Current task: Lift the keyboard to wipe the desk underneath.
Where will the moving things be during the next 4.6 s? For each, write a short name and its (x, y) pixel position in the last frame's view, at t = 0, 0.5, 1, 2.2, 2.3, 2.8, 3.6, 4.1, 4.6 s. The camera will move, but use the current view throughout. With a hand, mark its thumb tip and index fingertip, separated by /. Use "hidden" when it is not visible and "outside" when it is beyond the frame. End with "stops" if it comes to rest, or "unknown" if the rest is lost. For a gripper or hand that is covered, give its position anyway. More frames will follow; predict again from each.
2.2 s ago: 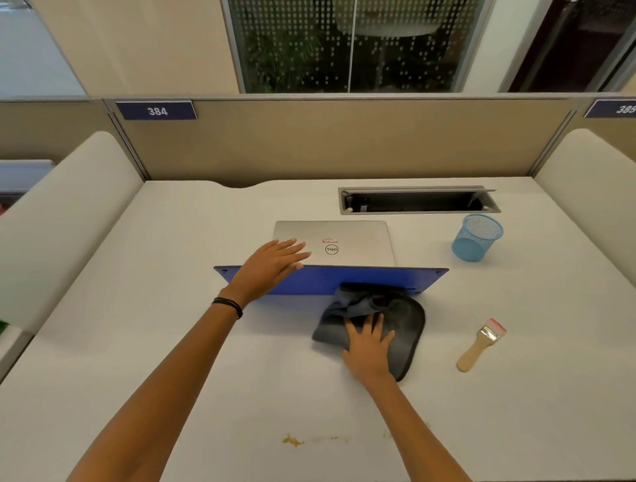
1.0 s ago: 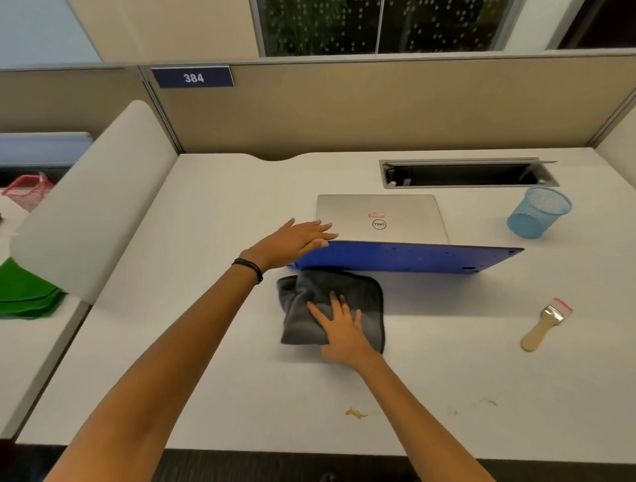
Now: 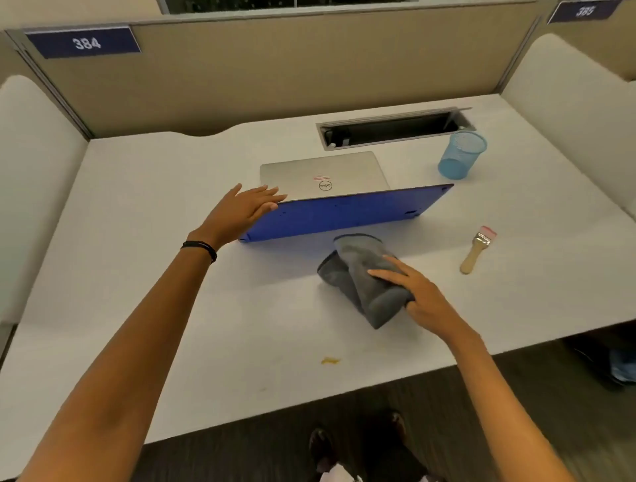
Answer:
black keyboard with blue underside: (340, 212) (344, 218) (348, 219) (346, 217) (346, 216) (346, 215) (346, 221) (351, 224) (342, 241)
gray cleaning cloth: (364, 276) (441, 320) (255, 390) (453, 297) (445, 292) (313, 313) (387, 285) (338, 311) (300, 383)
left hand: (272, 204)/(283, 195) (274, 212)/(283, 202) (274, 214)/(283, 204) (273, 211)/(282, 202) (274, 211)/(282, 201) (274, 210)/(281, 200) (273, 227)/(284, 209) (275, 241)/(289, 219) (280, 266)/(296, 242)
right hand: (391, 291)/(373, 269) (441, 359)/(423, 313) (279, 419)/(238, 394) (449, 310)/(454, 279) (425, 306)/(438, 274) (308, 345)/(300, 303) (401, 307)/(394, 277) (329, 345)/(327, 309) (317, 373)/(306, 375)

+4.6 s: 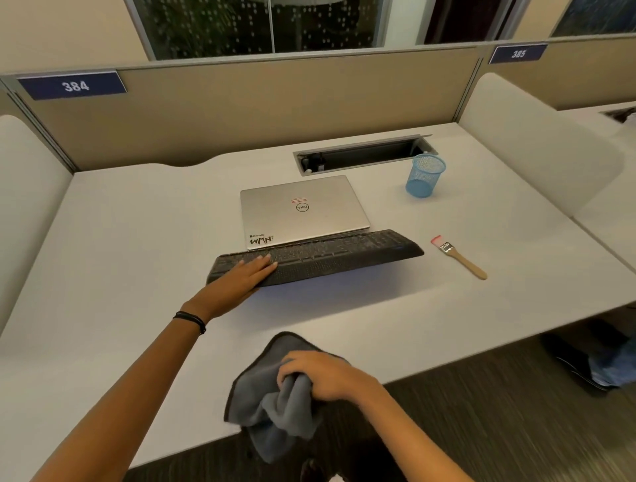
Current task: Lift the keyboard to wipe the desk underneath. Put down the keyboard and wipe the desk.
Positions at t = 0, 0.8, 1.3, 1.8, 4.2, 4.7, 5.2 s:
black keyboard with blue underside: (316, 255) (314, 264) (316, 270) (311, 290) (296, 295) stops
gray cleaning cloth: (278, 393) (406, 349) (341, 308) (442, 304) hidden hidden (451, 275)
wooden brush with pink bristles: (458, 256) (458, 256) (458, 256) (458, 256) hidden (494, 271) (466, 252)
left hand: (258, 282)/(272, 258) (236, 306)/(275, 273) (240, 323)/(279, 287) (237, 346)/(278, 311) unknown
right hand: (295, 382)/(284, 384) (425, 349)/(399, 341) (356, 316)/(341, 294) (465, 312)/(454, 296) unknown

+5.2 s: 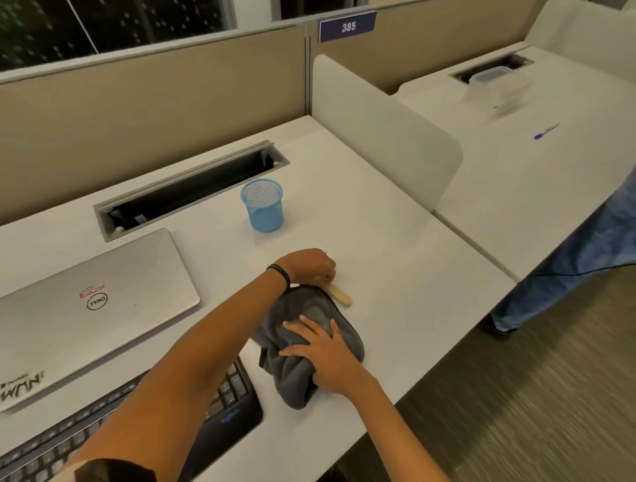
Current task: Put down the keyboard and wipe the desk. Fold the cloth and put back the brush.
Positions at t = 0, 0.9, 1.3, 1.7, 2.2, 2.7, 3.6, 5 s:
gray cleaning cloth: (308, 340) (457, 386) (367, 367) (410, 337) (417, 312) (416, 262) (393, 293) (403, 286)
wooden brush with pink bristles: (332, 288) (297, 290) (294, 287) (294, 287) (294, 287) (294, 287) (294, 287) (276, 188)
left hand: (326, 277)/(323, 280) (289, 310)/(302, 297) (285, 368)/(295, 350) (304, 374)/(313, 339) (406, 285)/(406, 274) (403, 221)/(409, 217) (360, 335)/(377, 317) (239, 298)/(245, 274)
right hand: (307, 363)/(281, 349) (479, 395)/(465, 375) (367, 401)/(347, 373) (419, 359)/(403, 323) (429, 290)/(405, 276) (451, 244)/(444, 236) (424, 321)/(399, 298) (293, 190)/(292, 192)

